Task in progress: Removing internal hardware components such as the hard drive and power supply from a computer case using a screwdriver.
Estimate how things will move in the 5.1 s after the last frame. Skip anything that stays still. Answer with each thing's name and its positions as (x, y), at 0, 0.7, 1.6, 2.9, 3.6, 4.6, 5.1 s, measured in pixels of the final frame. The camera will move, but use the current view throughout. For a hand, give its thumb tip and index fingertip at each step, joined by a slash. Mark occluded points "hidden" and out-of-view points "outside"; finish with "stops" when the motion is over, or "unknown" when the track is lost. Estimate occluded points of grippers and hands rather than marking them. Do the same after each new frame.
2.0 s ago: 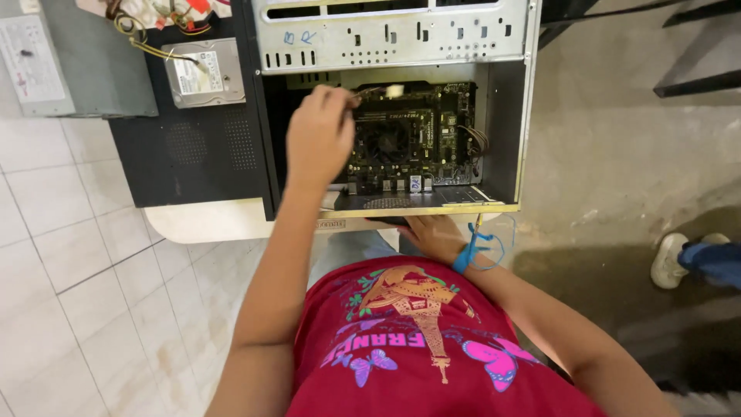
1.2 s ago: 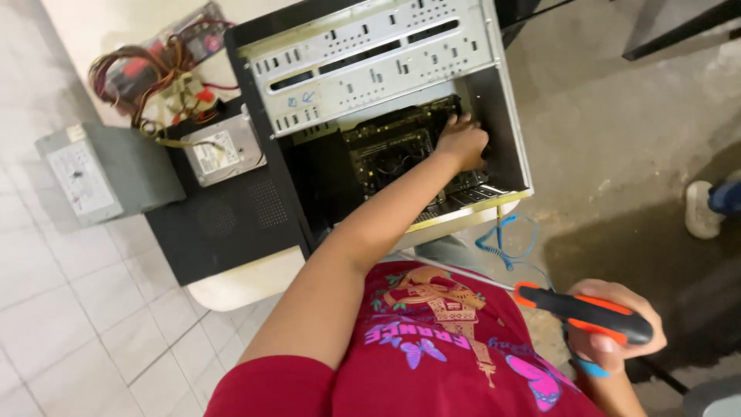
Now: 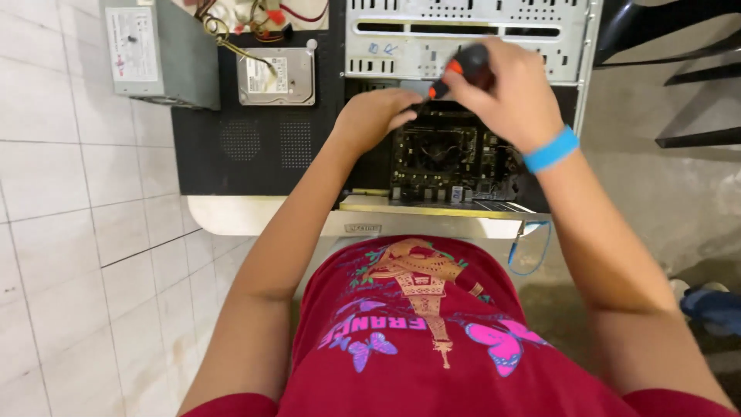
black and orange screwdriver: (443, 86) (422, 66) (418, 72) (415, 66) (413, 83) (412, 67) (405, 70)
left hand: (413, 114)/(420, 98) (414, 100)/(409, 83) (398, 106)/(401, 98) (413, 87)/(412, 46) (415, 97)/(415, 74) (414, 93)/(416, 61) (407, 90)/(405, 68)
right hand: (447, 75)/(464, 68) (421, 59)/(438, 52) (411, 75)/(424, 59) (404, 83)/(416, 37) (394, 82)/(404, 61) (388, 45)/(388, 23) (374, 79)/(409, 54)

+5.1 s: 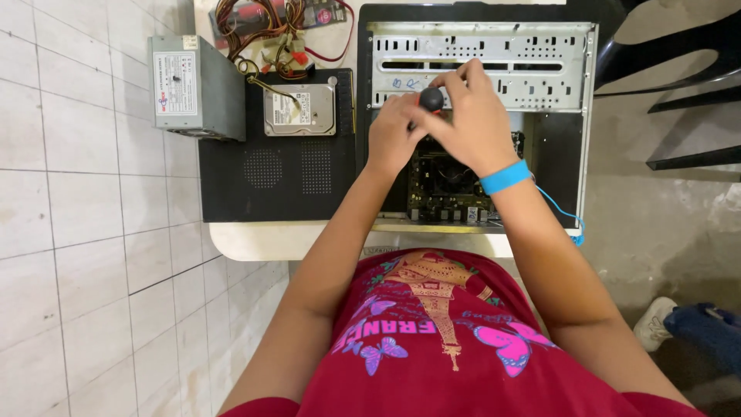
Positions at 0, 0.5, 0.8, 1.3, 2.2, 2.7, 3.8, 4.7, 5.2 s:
black and orange screwdriver: (428, 102) (438, 102) (437, 97) (435, 97) (434, 95) (443, 105) (636, 220) (576, 212) (575, 214)
left hand: (427, 119)/(425, 100) (443, 115)/(435, 97) (442, 113)/(433, 97) (443, 114)/(427, 103) (440, 119)/(422, 107) (391, 161)/(396, 145) (451, 166)/(476, 167) (401, 167)/(410, 163) (399, 166)/(411, 164)
right hand: (406, 110)/(436, 88) (497, 88)/(492, 89) (580, 184)/(582, 191) (603, 192)/(616, 198) (427, 91)/(455, 66) (450, 99)/(451, 60) (724, 257)/(704, 278) (612, 216)/(597, 229) (604, 227)/(589, 235)

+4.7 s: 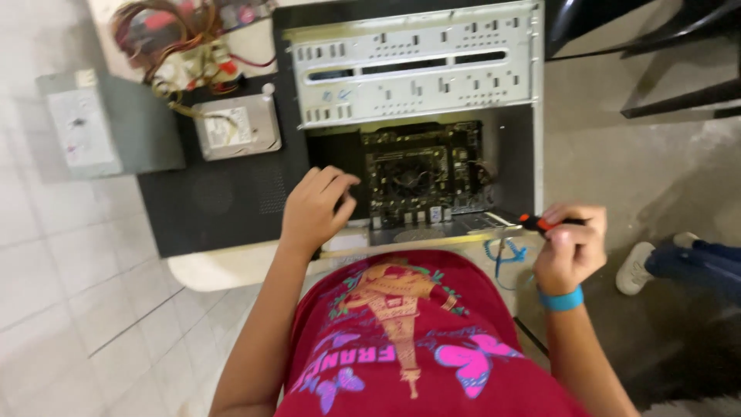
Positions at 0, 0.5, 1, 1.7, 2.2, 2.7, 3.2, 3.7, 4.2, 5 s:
black and orange screwdriver: (530, 222) (531, 220) (527, 216) (525, 217) (528, 218) (531, 231) (523, 228) (534, 213) (530, 204) (550, 231)
right hand: (565, 226)/(553, 238) (560, 234)/(547, 240) (554, 227)/(544, 235) (550, 226)/(541, 234) (543, 208)/(537, 201) (577, 239)/(554, 263) (542, 216)/(550, 221) (516, 206)/(559, 214) (548, 209)/(549, 203) (557, 238)/(541, 227)

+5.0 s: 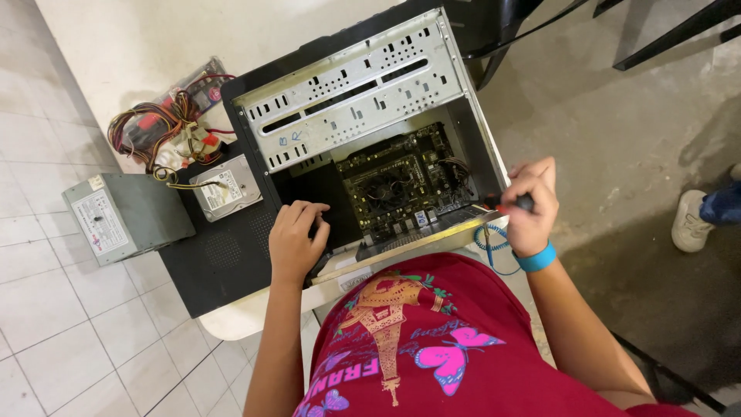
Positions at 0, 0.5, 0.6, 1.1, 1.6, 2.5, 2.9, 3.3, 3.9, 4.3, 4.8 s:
black and orange screwdriver: (507, 204) (497, 204) (495, 199) (493, 198) (500, 201) (592, 200) (518, 121) (393, 86) (393, 107) (384, 115) (384, 115)
left hand: (317, 216)/(327, 212) (317, 216)/(328, 212) (317, 215)/(328, 212) (318, 216)/(328, 213) (320, 217)/(328, 212) (424, 226)/(405, 252) (353, 216)/(341, 243) (315, 218)/(313, 238) (337, 223)/(353, 208) (337, 222)/(356, 206) (405, 318)/(390, 278)
right hand: (510, 208)/(503, 202) (488, 201)/(498, 202) (483, 196)/(513, 187) (500, 199)/(519, 188) (528, 184)/(538, 192) (709, 164)/(702, 177) (602, 82)/(596, 89) (437, 33)/(440, 50) (400, 106)/(431, 61) (406, 208)/(392, 176) (436, 275)/(421, 262)

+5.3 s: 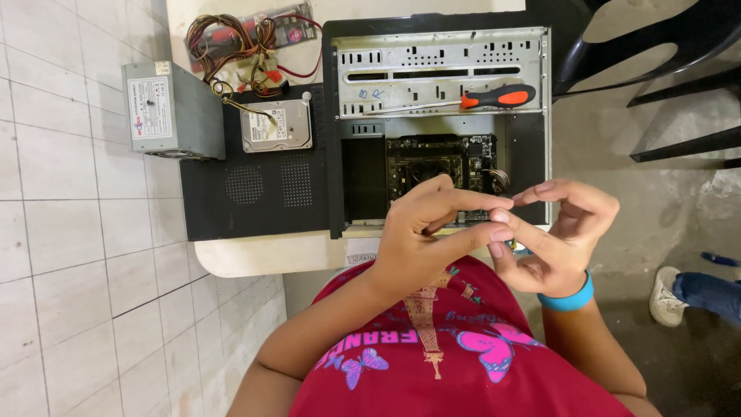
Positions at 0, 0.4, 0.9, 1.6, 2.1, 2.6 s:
left hand: (501, 228)/(502, 200) (500, 237)/(507, 215) (397, 166)/(394, 170) (398, 180)/(388, 174) (396, 186)/(388, 178) (390, 196)/(374, 176)
right hand: (506, 226)/(498, 210) (507, 237)/(508, 224) (469, 159)/(477, 167) (493, 177)/(496, 185) (490, 161)/(494, 161) (489, 156)/(502, 157)

